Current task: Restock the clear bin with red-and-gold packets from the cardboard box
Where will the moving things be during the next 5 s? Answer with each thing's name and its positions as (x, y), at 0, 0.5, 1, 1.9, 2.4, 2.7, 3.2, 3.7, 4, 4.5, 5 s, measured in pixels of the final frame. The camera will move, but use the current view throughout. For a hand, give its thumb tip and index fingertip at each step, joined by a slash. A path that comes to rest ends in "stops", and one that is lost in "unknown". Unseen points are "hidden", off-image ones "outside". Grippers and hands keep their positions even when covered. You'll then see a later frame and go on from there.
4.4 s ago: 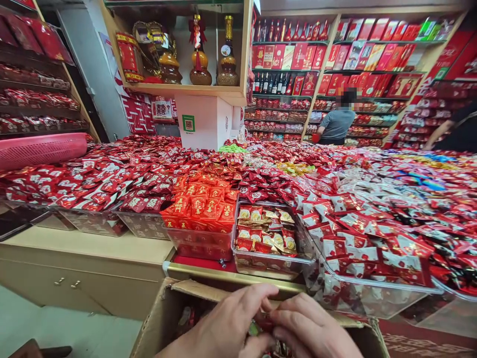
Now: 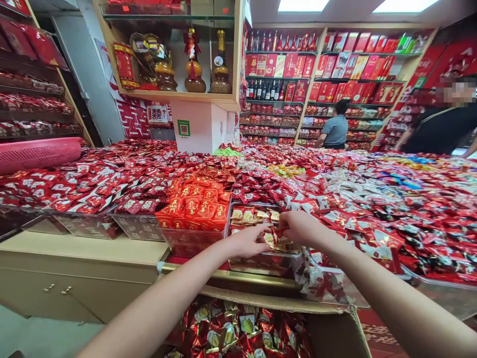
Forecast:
red-and-gold candy packet: hidden hidden hidden hidden hidden hidden (265, 336) (279, 258) (268, 240) (267, 243) (262, 240)
left hand: (270, 248)/(272, 235) (265, 247)/(274, 247) (266, 246)/(273, 249) (273, 248)/(271, 246) (268, 243)/(263, 252) (259, 242)/(266, 239) (261, 245)/(267, 245) (262, 245)/(267, 247) (260, 245)/(264, 248) (260, 246)/(267, 247) (246, 239)/(258, 236)

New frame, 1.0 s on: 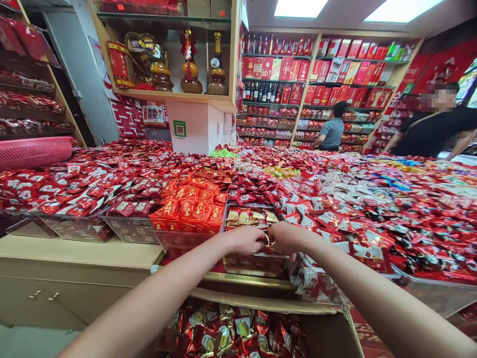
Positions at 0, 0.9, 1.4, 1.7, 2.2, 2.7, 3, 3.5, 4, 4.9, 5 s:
red-and-gold candy packet: hidden hidden hidden hidden (260, 339) (275, 260) (264, 241) (263, 245) (258, 242) hidden hidden
left hand: (262, 248)/(269, 251) (270, 250)/(267, 248) (265, 245)/(259, 254) (255, 244)/(262, 241) (257, 248)/(263, 247) (258, 247)/(263, 249) (257, 247)/(260, 250) (256, 248)/(263, 249) (243, 241)/(255, 238) (248, 249)/(245, 246) (249, 248)/(245, 246)

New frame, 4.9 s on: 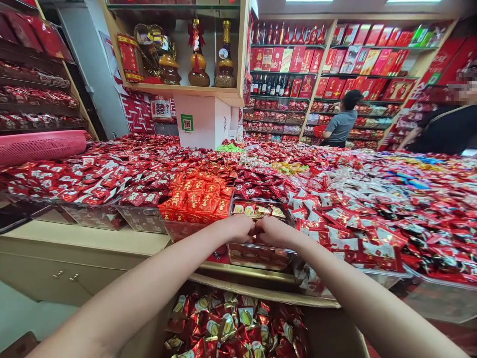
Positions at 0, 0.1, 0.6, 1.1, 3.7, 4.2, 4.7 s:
left hand: (253, 241)/(250, 238) (254, 240)/(250, 238) (264, 241)/(262, 238) (262, 243)/(257, 239) (282, 246)/(278, 243) (279, 246)/(276, 242) (278, 246)/(276, 243)
right hand: (263, 236)/(257, 238) (267, 239)/(262, 238) (271, 235)/(272, 236) (271, 240)/(270, 239) unknown

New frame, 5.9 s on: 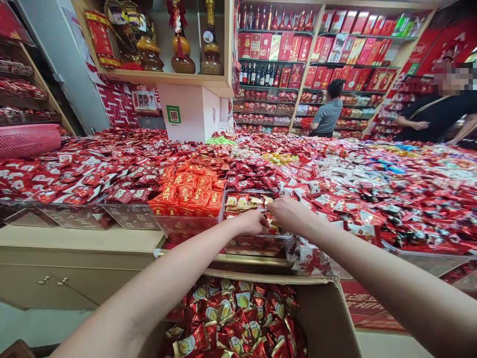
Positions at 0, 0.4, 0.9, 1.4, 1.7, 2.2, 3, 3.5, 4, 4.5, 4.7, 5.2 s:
red-and-gold candy packet: hidden hidden hidden hidden hidden hidden hidden hidden hidden hidden (246, 283) (240, 266)
red-and-gold candy packet: hidden hidden hidden hidden hidden hidden hidden hidden hidden hidden (257, 304) (241, 288)
right hand: (275, 214)/(272, 215) (267, 216)/(265, 215) (269, 213)/(265, 214) (269, 216)/(265, 218) (268, 220)/(262, 215) (266, 223)/(262, 219) (268, 217)/(267, 220) unknown

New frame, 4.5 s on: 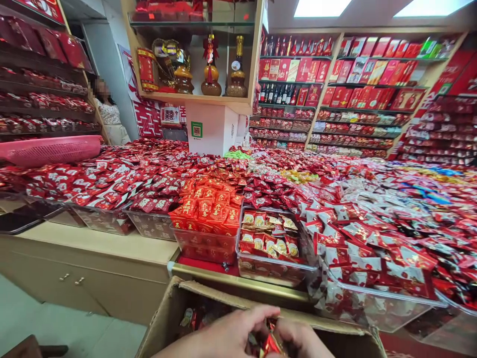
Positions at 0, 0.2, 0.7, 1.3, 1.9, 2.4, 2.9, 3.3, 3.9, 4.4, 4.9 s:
red-and-gold candy packet: hidden (271, 316) (264, 294) (280, 281) (248, 233) (247, 237) hidden hidden hidden hidden hidden
red-and-gold candy packet: hidden (285, 346) (267, 323) (263, 332) hidden hidden (249, 268) (259, 261) (273, 254) (262, 238) hidden

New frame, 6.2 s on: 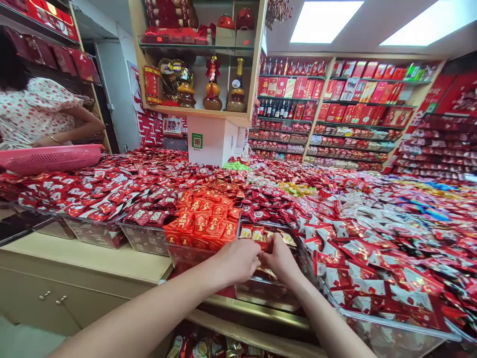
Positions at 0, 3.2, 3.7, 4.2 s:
left hand: (261, 261)/(261, 259) outside unknown

